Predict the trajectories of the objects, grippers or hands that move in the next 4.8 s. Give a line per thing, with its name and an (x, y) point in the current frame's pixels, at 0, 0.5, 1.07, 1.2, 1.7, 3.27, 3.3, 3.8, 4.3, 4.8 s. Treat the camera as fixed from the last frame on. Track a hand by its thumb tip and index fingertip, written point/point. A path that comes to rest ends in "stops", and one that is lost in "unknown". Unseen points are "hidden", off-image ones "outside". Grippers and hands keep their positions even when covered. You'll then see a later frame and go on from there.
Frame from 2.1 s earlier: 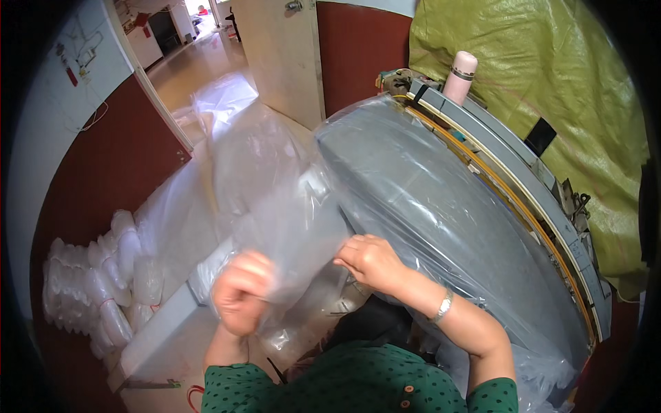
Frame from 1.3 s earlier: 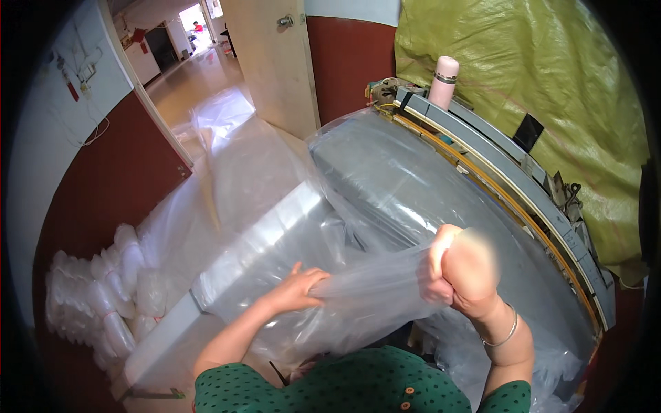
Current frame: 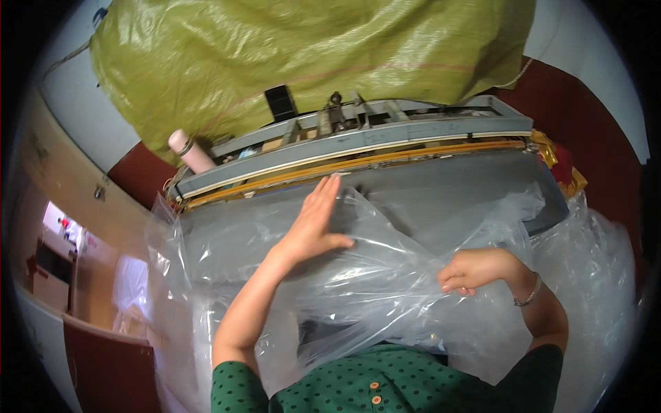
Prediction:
large clear plastic sheet: (346, 289) (387, 257) (390, 264) (391, 261) (403, 264) (337, 278) (335, 278) (356, 293) (356, 279) (376, 248)
left hand: (350, 234)/(339, 179) (407, 183)/(400, 188) (406, 188)/(401, 191) (404, 186)/(402, 187) (368, 221)/(363, 223) (170, 247)/(163, 235) (190, 255)/(182, 242) (239, 244)/(238, 231) (248, 214)/(246, 215) (208, 203)/(210, 207)
right hand: (447, 290)/(457, 290) (445, 216)/(449, 193) (425, 167)/(415, 186) (430, 164)/(418, 186) (469, 183)/(471, 183) (543, 176)/(545, 177) (544, 177)/(546, 178) (557, 185)/(559, 185) (582, 187)/(581, 186) (509, 146)/(507, 149)

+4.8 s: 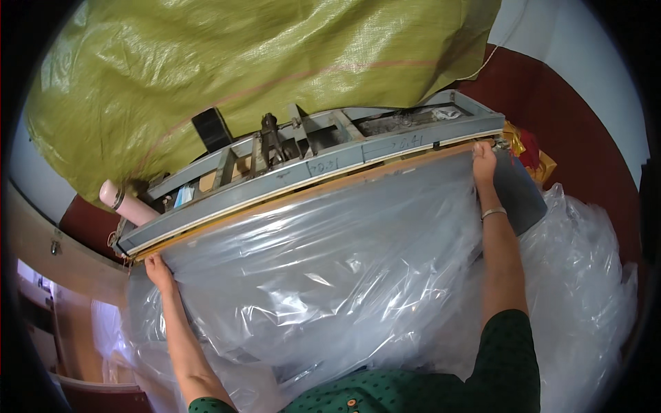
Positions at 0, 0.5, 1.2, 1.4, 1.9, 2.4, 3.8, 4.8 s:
large clear plastic sheet: (341, 284) (336, 277) (280, 325) (291, 315) (320, 314) (324, 310) (329, 296) (326, 324)
left hand: (155, 252)/(158, 256) (152, 252)/(152, 253) (133, 308)/(128, 306) (147, 306)/(134, 297) (219, 311)/(197, 291) (190, 252)/(184, 252) (156, 250)/(155, 249) (160, 359)/(165, 354)
right hand: (476, 143)/(474, 147) (485, 146)/(487, 145) (324, 215)/(327, 206) (365, 217)/(371, 214) (501, 198)/(508, 203) (502, 197)/(509, 203) (467, 145)/(470, 141) (469, 143)/(461, 119)

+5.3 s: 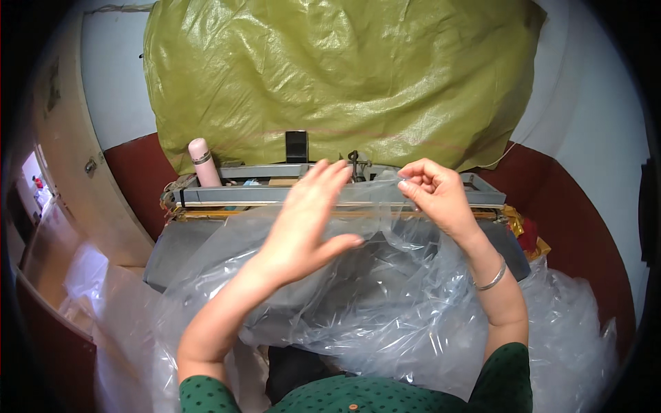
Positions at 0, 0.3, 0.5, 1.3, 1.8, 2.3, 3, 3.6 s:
large clear plastic sheet: (356, 284) (368, 281) (361, 285) (347, 304) (327, 345) (335, 318) (369, 334) (402, 324)
left hand: (354, 227)/(351, 178) (369, 178)/(361, 180) (357, 181)/(341, 186) (299, 335)/(311, 325) (151, 358)/(152, 355) (182, 237)/(175, 233) (260, 216)/(262, 215) (431, 352)/(450, 330)
right hand: (402, 186)/(403, 176) (414, 184)/(409, 177) (395, 170)/(386, 157) (432, 189)/(429, 185) (550, 304)/(547, 311) (515, 244)/(518, 249) (512, 247)/(513, 253) (511, 245)/(511, 251)

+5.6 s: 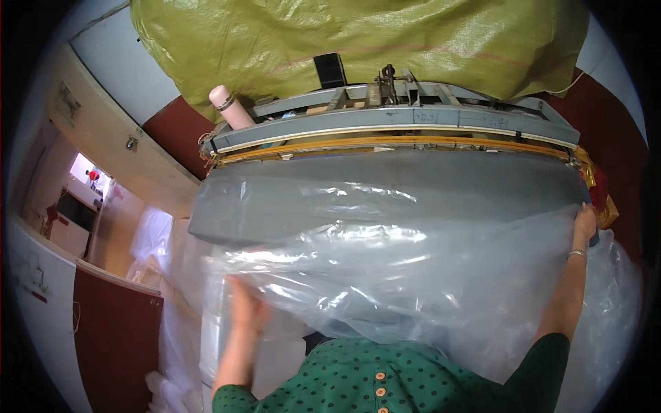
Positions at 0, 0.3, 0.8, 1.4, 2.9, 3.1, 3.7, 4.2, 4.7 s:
large clear plastic sheet: (393, 274) (387, 263) (386, 251) (380, 262) (414, 233) (410, 229) (366, 219) (348, 253) (384, 295)
left hand: (240, 274)/(255, 266) (209, 258)/(214, 249) (242, 202)/(256, 189) (279, 186)/(273, 185) (248, 155)/(246, 159) (245, 158)/(243, 159) (245, 163)/(245, 161) (225, 219)/(224, 221) (215, 254)/(216, 254)
right hand: (586, 204)/(588, 209) (592, 211)/(594, 216) (592, 211)/(595, 214) (587, 205)/(590, 210) (560, 156)/(562, 160) (566, 162)/(569, 163) (501, 92)/(503, 91) (317, 178)/(325, 178) (616, 267)/(618, 270)

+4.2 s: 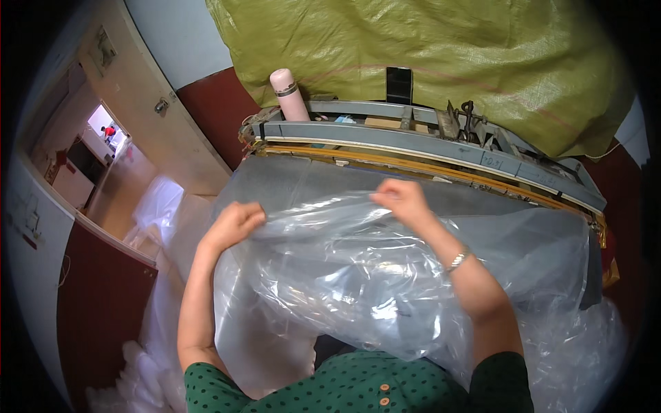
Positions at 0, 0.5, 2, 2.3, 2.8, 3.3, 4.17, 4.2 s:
large clear plastic sheet: (393, 279) (411, 322) (489, 317) (457, 312) (481, 328) (457, 305) (427, 279) (406, 276)
left hand: (263, 220)/(259, 221) (231, 250)/(232, 249) (537, 266)/(534, 265) (472, 300)/(474, 287) (396, 377)/(397, 360) (245, 246)/(257, 239) (227, 139)/(216, 145) (253, 136)/(242, 140)
right hand: (374, 197)/(380, 197) (608, 320)/(609, 324) (597, 275)/(596, 279) (597, 274)/(600, 276) stops

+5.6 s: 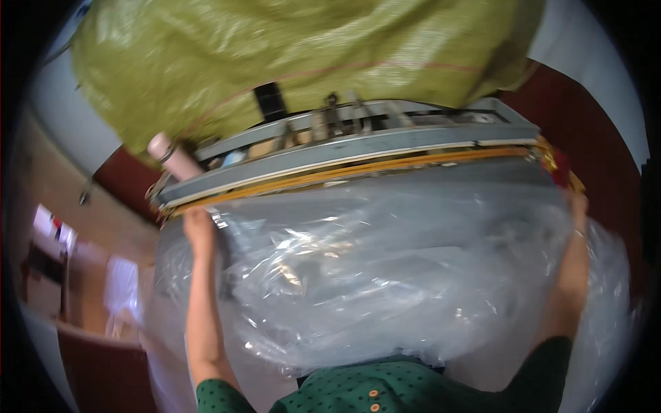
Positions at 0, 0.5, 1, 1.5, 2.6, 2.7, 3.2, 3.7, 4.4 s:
large clear plastic sheet: (377, 274) (382, 264) (379, 258) (347, 264) (405, 276) (421, 278) (410, 289) (377, 313) (372, 306)
left hand: (201, 209)/(202, 211) (188, 211)/(190, 215) (190, 206)/(190, 210) (191, 214)/(189, 214) (287, 350)/(275, 324) (313, 352)/(304, 326) (269, 290)/(277, 303) (253, 363)/(254, 363) (252, 288)/(239, 271)
right hand: (569, 193)/(572, 196) (530, 155)/(530, 159) (533, 158)/(536, 159) (530, 124)/(533, 123) (552, 220)/(554, 221) (582, 226)/(582, 225) (554, 207)/(563, 207) (559, 205)/(562, 202) (564, 206)/(567, 205)

